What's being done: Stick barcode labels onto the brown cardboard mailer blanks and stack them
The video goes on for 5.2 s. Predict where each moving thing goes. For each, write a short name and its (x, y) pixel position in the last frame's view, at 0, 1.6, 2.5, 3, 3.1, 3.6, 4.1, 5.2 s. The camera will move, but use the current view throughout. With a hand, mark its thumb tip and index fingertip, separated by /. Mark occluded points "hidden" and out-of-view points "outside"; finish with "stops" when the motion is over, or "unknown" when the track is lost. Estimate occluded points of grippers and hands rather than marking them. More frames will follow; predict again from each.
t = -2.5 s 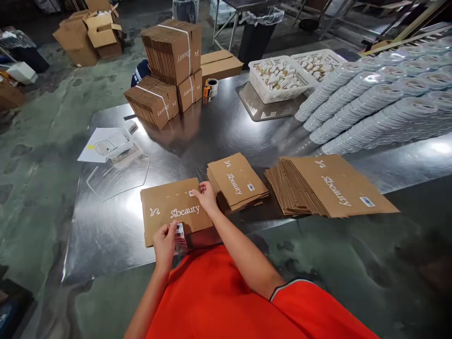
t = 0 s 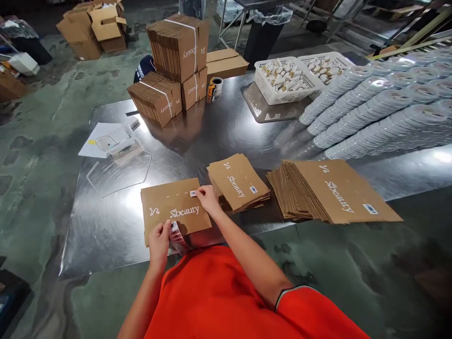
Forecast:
brown cardboard mailer blank: (175, 210) (172, 207) (241, 180) stops
strip of barcode labels: (177, 236) (165, 240) (186, 240) (179, 235) (178, 234) (176, 235) (176, 235) (165, 235)
small barcode label: (194, 193) (192, 192) (255, 191) stops
small barcode label: hidden hidden (179, 226) (192, 199) (193, 195) stops
left hand: (170, 220)/(170, 233) (152, 226)/(156, 236) (180, 228)/(180, 226) unknown
right hand: (197, 191)/(197, 195) (194, 205)/(201, 193) (183, 227)/(182, 222) (194, 199)/(195, 203) (195, 194)/(196, 199) (193, 193)/(195, 197) (192, 194)/(195, 197) (195, 206)/(199, 197)

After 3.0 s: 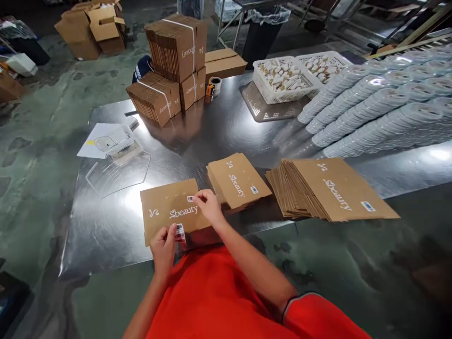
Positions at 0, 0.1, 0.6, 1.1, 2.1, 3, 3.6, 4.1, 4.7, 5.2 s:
brown cardboard mailer blank: (174, 210) (174, 210) (174, 210) (174, 210) (173, 209) (243, 180) stops
strip of barcode labels: (178, 234) (177, 234) (175, 235) (175, 234) (164, 235) (185, 241) (184, 242) (178, 238) stops
small barcode label: (191, 199) (192, 195) (191, 195) (190, 195) (191, 193) (257, 193) stops
small barcode label: hidden hidden hidden hidden hidden (183, 229) (177, 226) (190, 195) stops
right hand: (193, 199)/(194, 203) (194, 194)/(195, 198) (192, 193)/(194, 197) (191, 194)/(194, 197) (194, 206)/(198, 197) (186, 229)/(186, 220) (181, 228)/(182, 229) (193, 193)/(193, 197) (191, 194)/(192, 198) (198, 192)/(198, 188)

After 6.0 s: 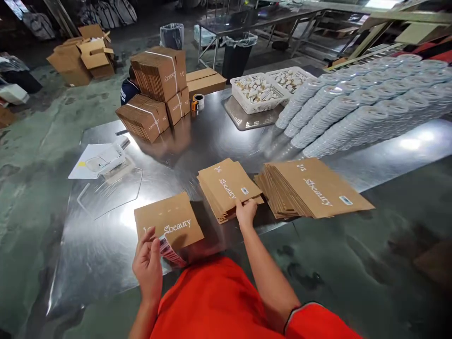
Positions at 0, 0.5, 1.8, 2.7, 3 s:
strip of barcode labels: (170, 252) (180, 251) (173, 250) (161, 254) (157, 256)
small barcode label: hidden (174, 237) (182, 208) stops
left hand: (156, 239)/(162, 252) (171, 239)/(173, 235) (166, 234)/(164, 251) (153, 236)/(157, 245) (143, 239)/(146, 238)
right hand: (238, 196)/(247, 195) (174, 240)/(173, 234) (186, 207)/(187, 210) (193, 208)/(194, 202) (189, 212)/(193, 204)

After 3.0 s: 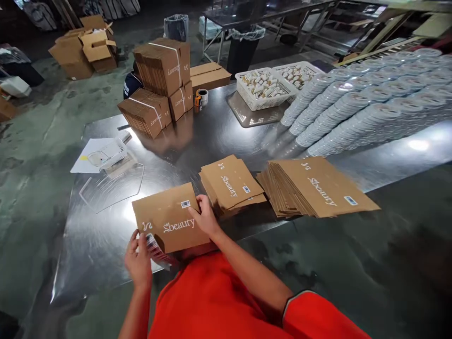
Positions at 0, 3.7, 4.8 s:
brown cardboard mailer blank: (170, 219) (233, 183) (233, 183)
stack of brown cardboard mailer blanks: hidden (139, 244) (149, 233)
strip of barcode labels: (158, 251) (99, 282) (132, 274)
small barcode label: (185, 204) (248, 190) (248, 190)
left hand: (144, 234)/(147, 233) (94, 279)/(96, 281) (124, 270)/(127, 273)

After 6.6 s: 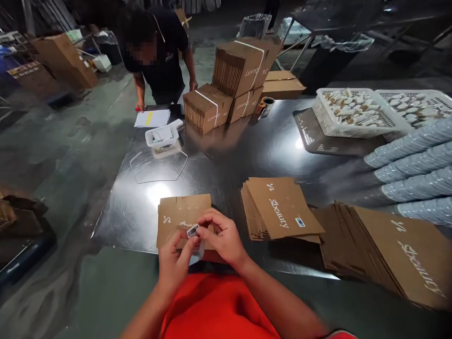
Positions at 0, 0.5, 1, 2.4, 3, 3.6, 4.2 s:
strip of barcode labels: (196, 247) (196, 256) (81, 280) (190, 244) stops
small barcode label: (193, 231) (192, 223) (222, 204) (207, 208) stops
left hand: (195, 235)/(193, 245) (193, 245)/(188, 256) (117, 274)/(120, 273) (195, 230)/(190, 237) stops
right hand: (197, 227)/(198, 226) (203, 232)/(203, 237) (224, 216)/(225, 211) (206, 207)/(206, 211) stops

